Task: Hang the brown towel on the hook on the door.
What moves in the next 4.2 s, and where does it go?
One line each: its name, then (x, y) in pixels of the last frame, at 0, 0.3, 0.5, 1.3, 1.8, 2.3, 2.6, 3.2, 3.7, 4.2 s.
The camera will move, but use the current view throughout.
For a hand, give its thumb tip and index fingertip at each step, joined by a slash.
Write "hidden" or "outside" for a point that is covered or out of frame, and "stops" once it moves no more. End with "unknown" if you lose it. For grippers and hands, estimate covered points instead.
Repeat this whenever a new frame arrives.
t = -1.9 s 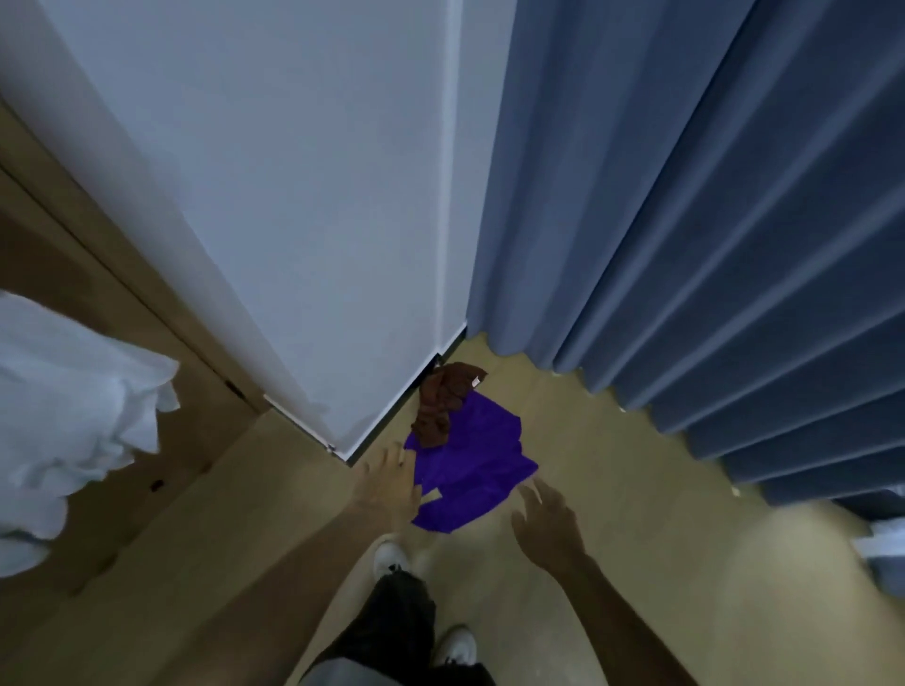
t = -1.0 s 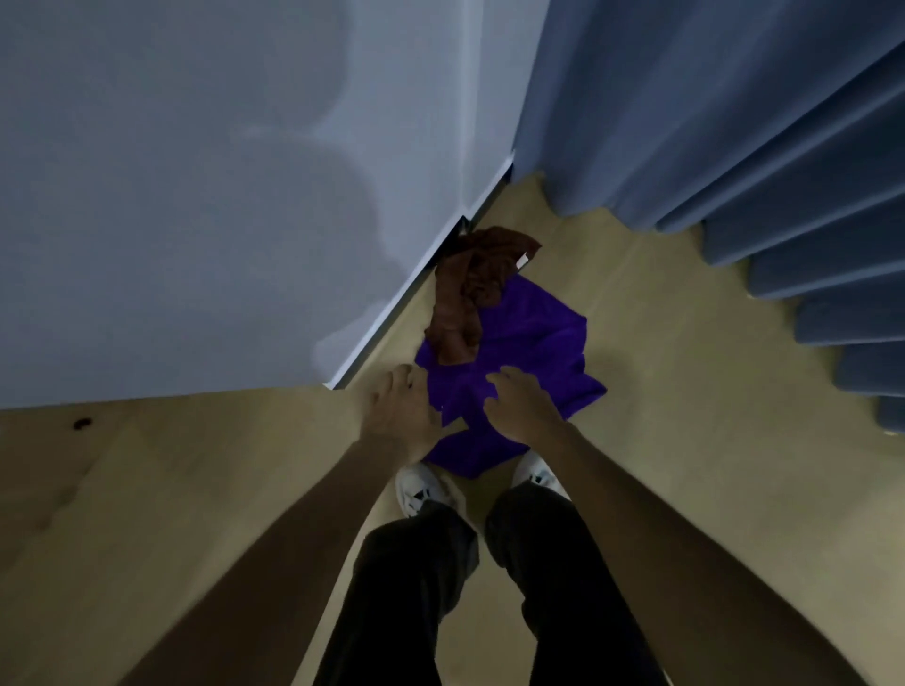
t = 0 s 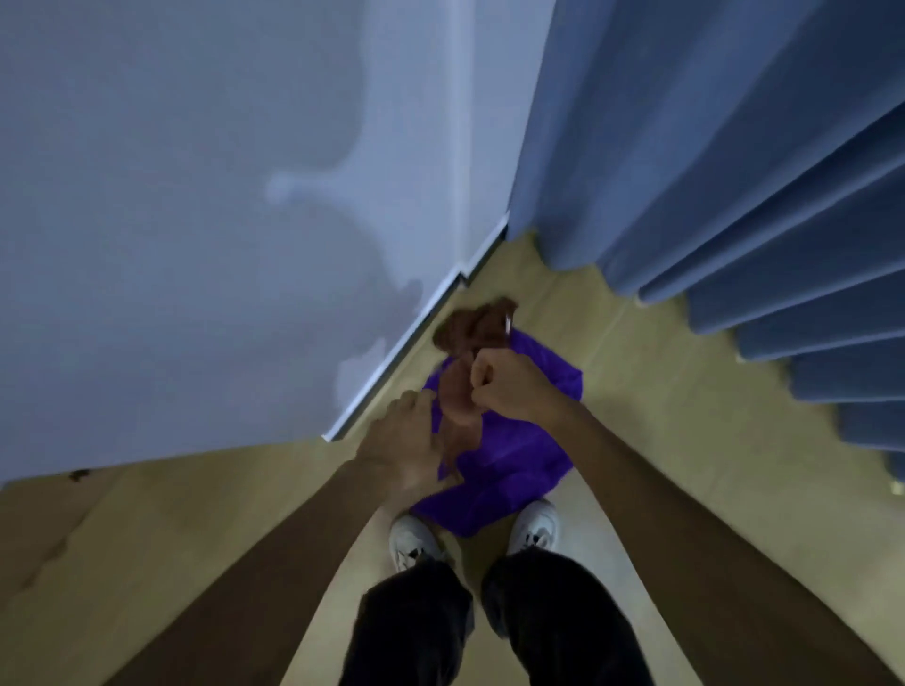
brown towel: (464, 375) (438, 385) (348, 401) hidden hidden hidden hidden hidden hidden hidden
left hand: (456, 437)/(436, 393) (379, 201)/(383, 178) unknown
right hand: (483, 395)/(475, 392) (481, 57)/outside unknown

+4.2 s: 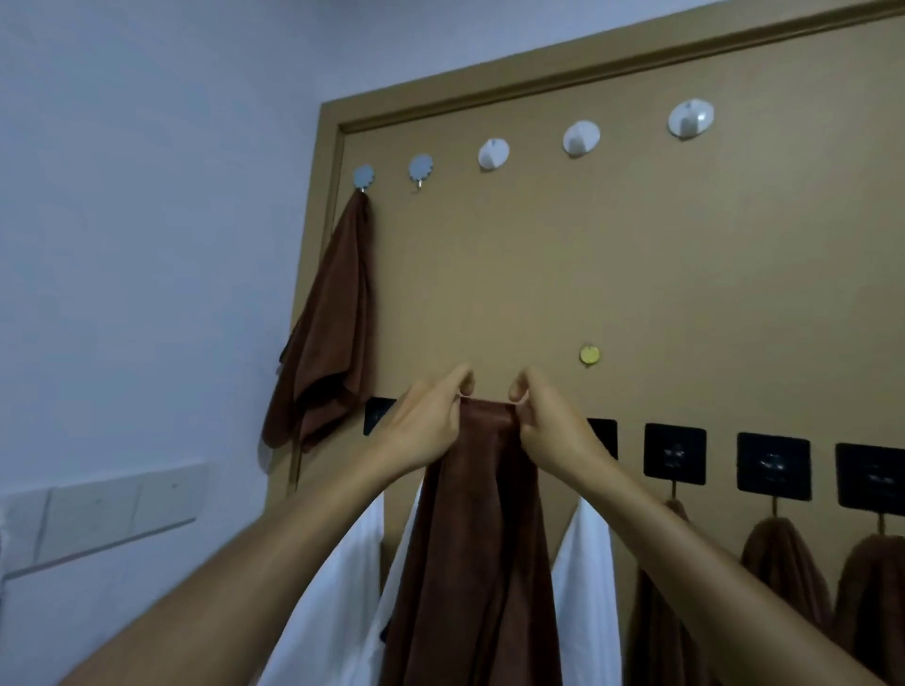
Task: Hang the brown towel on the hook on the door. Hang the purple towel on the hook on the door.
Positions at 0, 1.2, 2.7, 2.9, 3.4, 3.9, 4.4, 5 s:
brown towel: (474, 552) (452, 312) (411, 365) stops
left hand: (449, 397)/(465, 395) (401, 195)/(406, 184) (443, 565)/(452, 519) outside/(502, 676) unknown
right hand: (535, 414)/(514, 404) (428, 190)/(437, 186) (481, 553)/(491, 541) outside unknown

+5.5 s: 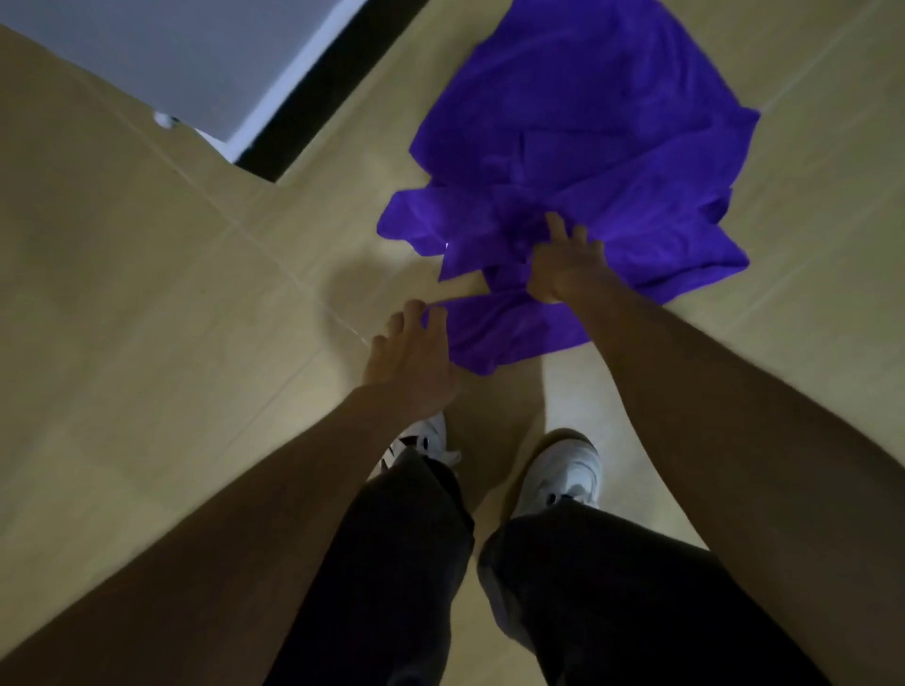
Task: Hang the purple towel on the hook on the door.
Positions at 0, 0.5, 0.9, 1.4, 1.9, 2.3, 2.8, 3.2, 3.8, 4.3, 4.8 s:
purple towel: (587, 120) (570, 146) hidden hidden hidden hidden hidden hidden hidden hidden hidden
left hand: (448, 355)/(440, 306) (458, 558)/(438, 353) unknown
right hand: (536, 279)/(534, 254) outside/(833, 209) unknown

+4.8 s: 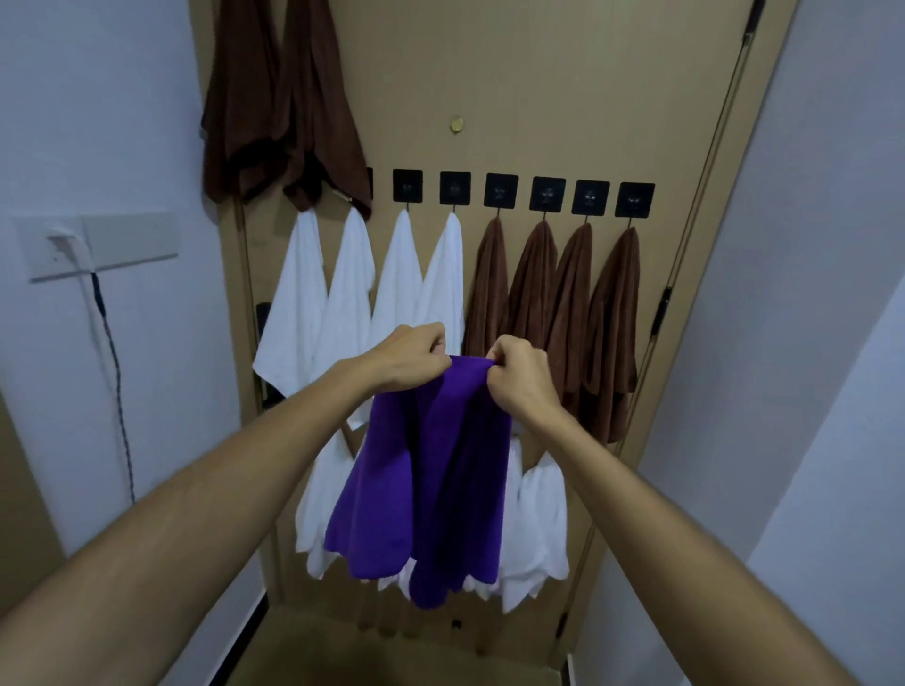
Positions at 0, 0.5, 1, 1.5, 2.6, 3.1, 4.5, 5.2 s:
purple towel: (427, 474) (410, 377) (410, 230) (398, 135) (390, 82) (369, 113) hidden hidden
left hand: (436, 353)/(435, 359) (394, 261)/(404, 273) (383, 136)/(392, 135) (356, 16)/(365, 0) outside (377, 40)/outside (544, 546)/(557, 526) outside
right hand: (509, 372)/(489, 369) (456, 276)/(437, 274) (445, 147)/(434, 145) (419, 33)/(410, 14) outside (383, 55)/(385, 11) (588, 632)/(609, 620) outside

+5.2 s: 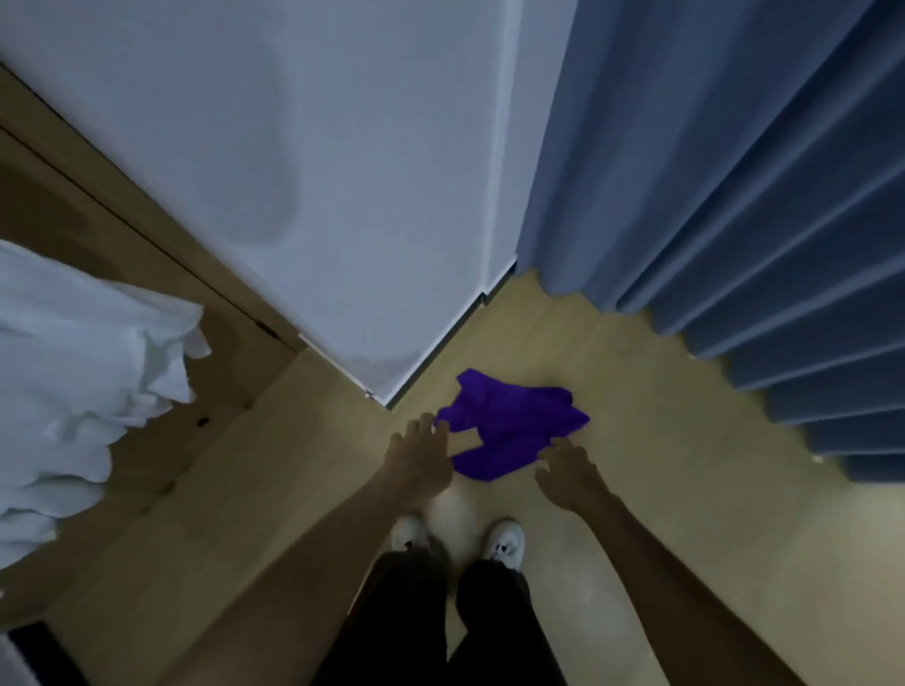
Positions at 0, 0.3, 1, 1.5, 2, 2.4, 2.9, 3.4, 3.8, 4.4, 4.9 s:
purple towel: (509, 420) (509, 420) (523, 418) (500, 440) (524, 390) (535, 371) (550, 304) (453, 217) (328, 295) outside outside
purple towel: hidden hidden hidden hidden hidden hidden (581, 475) (579, 511) hidden hidden hidden
left hand: (445, 454)/(444, 417) (449, 451)/(448, 424) (457, 454)/(456, 441) (453, 457)/(453, 442) (463, 376)/(464, 357) (504, 330)/(498, 311) (599, 171)/(585, 185) outside outside unknown
right hand: (538, 465)/(541, 449) (515, 468)/(517, 460) (484, 440)/(484, 425) (517, 417)/(515, 424) (561, 364)/(554, 367) (607, 293)/(602, 317) (659, 127)/(628, 104) outside outside unknown

